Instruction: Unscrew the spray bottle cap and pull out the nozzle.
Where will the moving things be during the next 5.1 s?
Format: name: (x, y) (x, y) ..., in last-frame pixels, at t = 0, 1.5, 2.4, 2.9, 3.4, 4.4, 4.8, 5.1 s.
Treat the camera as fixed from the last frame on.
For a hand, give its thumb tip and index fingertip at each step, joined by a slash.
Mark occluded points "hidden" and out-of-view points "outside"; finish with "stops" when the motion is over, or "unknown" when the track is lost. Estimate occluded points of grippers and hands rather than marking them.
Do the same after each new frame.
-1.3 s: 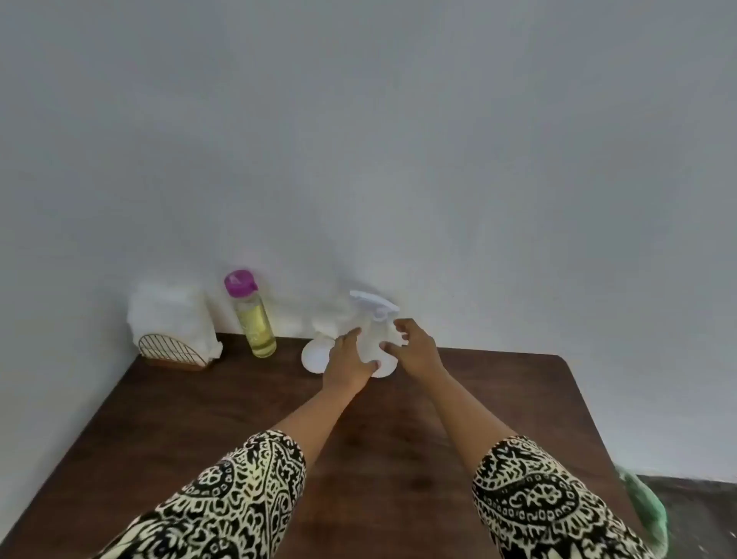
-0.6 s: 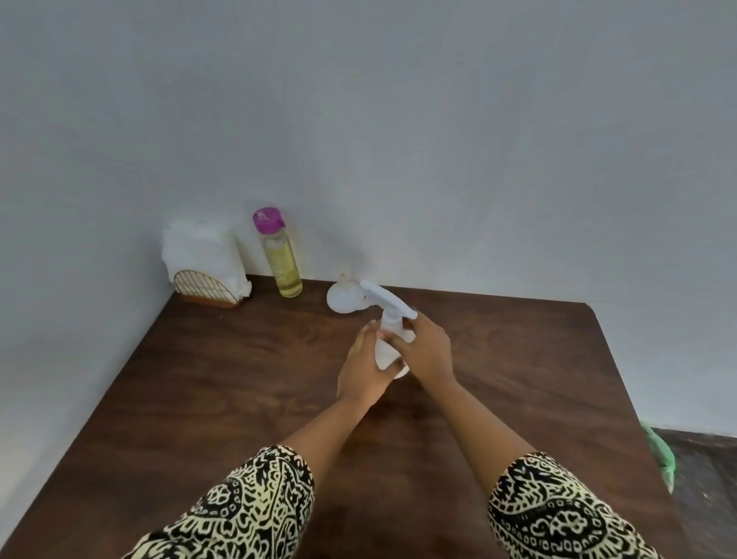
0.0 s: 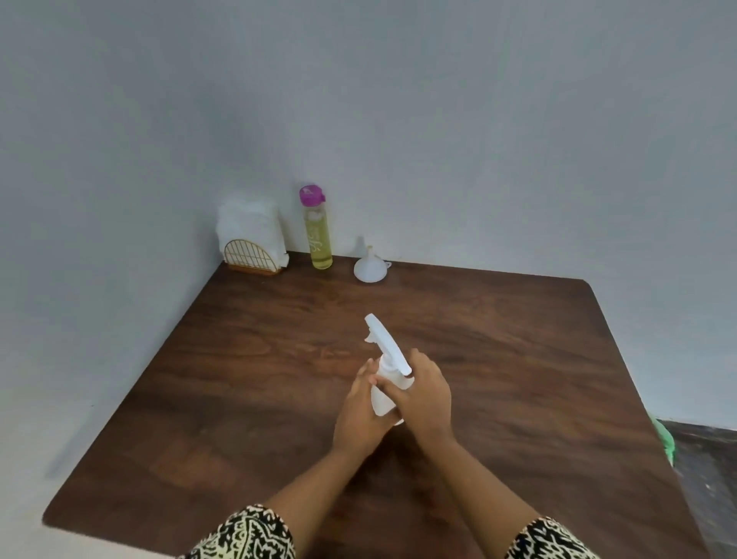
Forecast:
white spray bottle body: (388, 398) (401, 434) (398, 433) (399, 433) (397, 433) (399, 430) (397, 435) (399, 428)
white spray nozzle with tube: (388, 347) (393, 384) (398, 381) (397, 380) (394, 381) (395, 379) (392, 381) (395, 367)
left hand: (409, 407)/(381, 361) (421, 445)/(391, 396) stops
right hand: (373, 375)/(404, 377) (397, 408)/(392, 401) (389, 417)/(397, 377) (398, 419)/(395, 368) (388, 406)/(400, 392) (403, 408)/(391, 373) (383, 409)/(399, 389) (395, 402)/(395, 377)

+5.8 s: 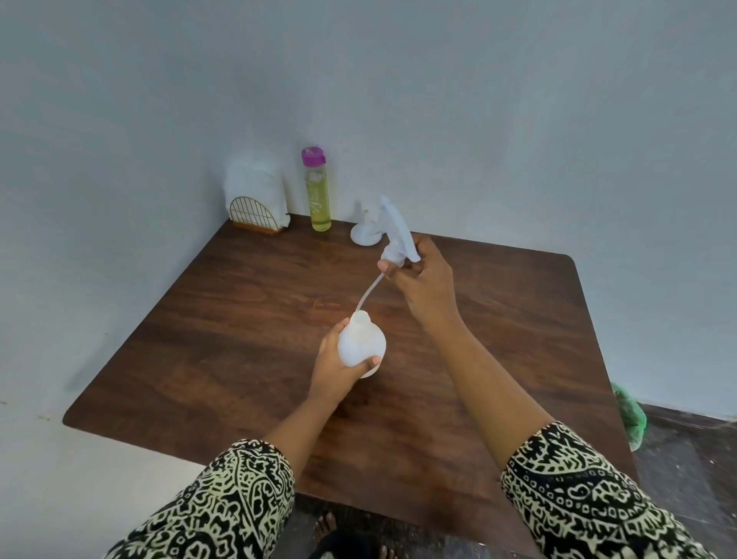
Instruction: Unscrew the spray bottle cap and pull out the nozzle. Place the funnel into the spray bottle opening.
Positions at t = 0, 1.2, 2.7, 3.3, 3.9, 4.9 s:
white spray nozzle with tube: (397, 234) (410, 179) (485, 313) (473, 321) (470, 319) hidden
left hand: (379, 358)/(348, 322) (348, 278)/(348, 277) (441, 409)/(446, 406) (438, 410)/(435, 396) (474, 380)/(447, 364) (321, 191)/(298, 172)
right hand: (381, 260)/(396, 246) (389, 193)/(410, 186) (463, 321)/(474, 320) (458, 335)/(479, 335) (458, 336)/(486, 324) (319, 171)/(329, 151)

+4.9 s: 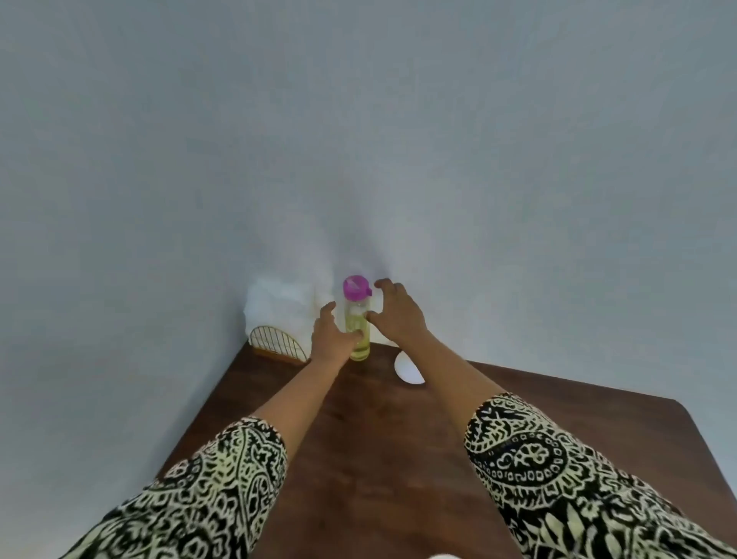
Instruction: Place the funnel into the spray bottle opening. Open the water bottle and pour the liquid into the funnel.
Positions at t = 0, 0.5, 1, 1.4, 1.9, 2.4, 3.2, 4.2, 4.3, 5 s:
white funnel: (408, 369) (408, 369) (407, 364) (439, 407) outside outside stops
clear bottle of yellow liquid: (358, 326) (358, 326) (358, 326) (358, 326) (358, 326) (358, 326) (357, 328) (354, 421) (362, 438) (404, 520)
purple bottle cap: (357, 287) (357, 287) (357, 287) (357, 287) (357, 287) (357, 287) (356, 288) (347, 350) (354, 378) outside
left hand: (366, 332)/(335, 304) (376, 402)/(339, 368) (388, 428)/(356, 383) (391, 412)/(402, 407) outside outside (368, 329)/(347, 306) (381, 405)/(363, 380) (394, 433)/(375, 399) outside/(454, 514)
right hand: (366, 313)/(376, 284) (433, 364)/(435, 344) (421, 351)/(419, 344) (470, 429)/(467, 422) outside outside (360, 301)/(361, 272) (313, 383)/(351, 355) (322, 425)/(351, 382) outside

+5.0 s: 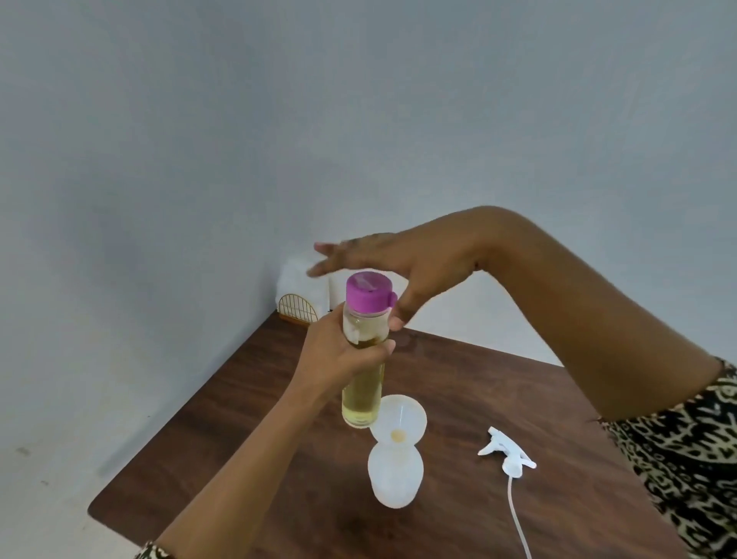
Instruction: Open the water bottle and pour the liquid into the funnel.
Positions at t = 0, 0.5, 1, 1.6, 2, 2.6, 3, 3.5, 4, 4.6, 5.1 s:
clear bottle of yellow liquid: (364, 369) (369, 386) (363, 399) (364, 396) (374, 402) (393, 437) (406, 451) (441, 472) (471, 474) (480, 494) (481, 500)
purple bottle cap: (370, 292) (374, 311) (367, 329) (376, 317) (493, 389) (459, 504) (463, 516) stops
left hand: (395, 344)/(378, 321) (403, 366)/(386, 346) (393, 377)/(377, 358) (394, 385)/(379, 363) (410, 403)/(391, 374) (437, 446)/(417, 410) (449, 467)/(429, 426) (472, 499)/(448, 430) (372, 420)/(371, 429) stops
right hand: (385, 329)/(317, 276) (387, 358)/(325, 281) (340, 325)/(349, 293) (366, 343)/(361, 299) (483, 409)/(484, 374) (452, 527)/(469, 482) (439, 524)/(428, 436) (428, 506)/(444, 460) (447, 487)/(472, 454) (453, 501)/(469, 462) (456, 505)/(465, 462)

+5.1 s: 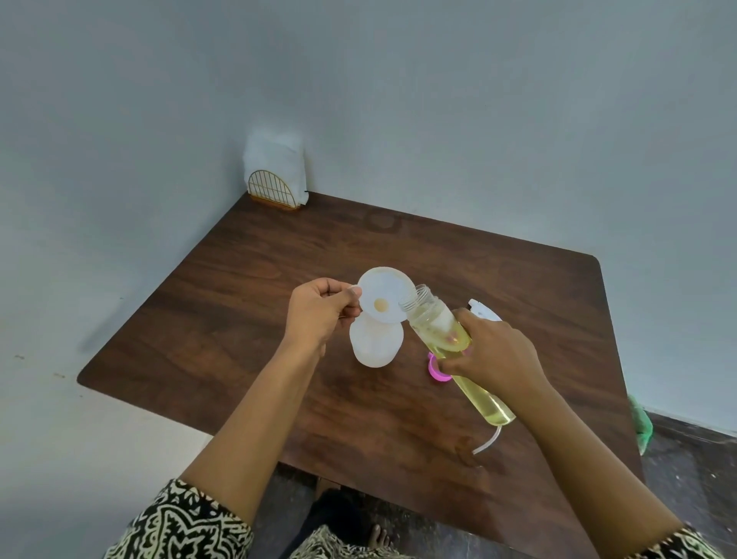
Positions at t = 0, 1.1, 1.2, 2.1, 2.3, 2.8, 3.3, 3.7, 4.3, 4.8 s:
clear bottle of yellow liquid: (458, 356) (473, 360) (475, 359) (480, 357) stops

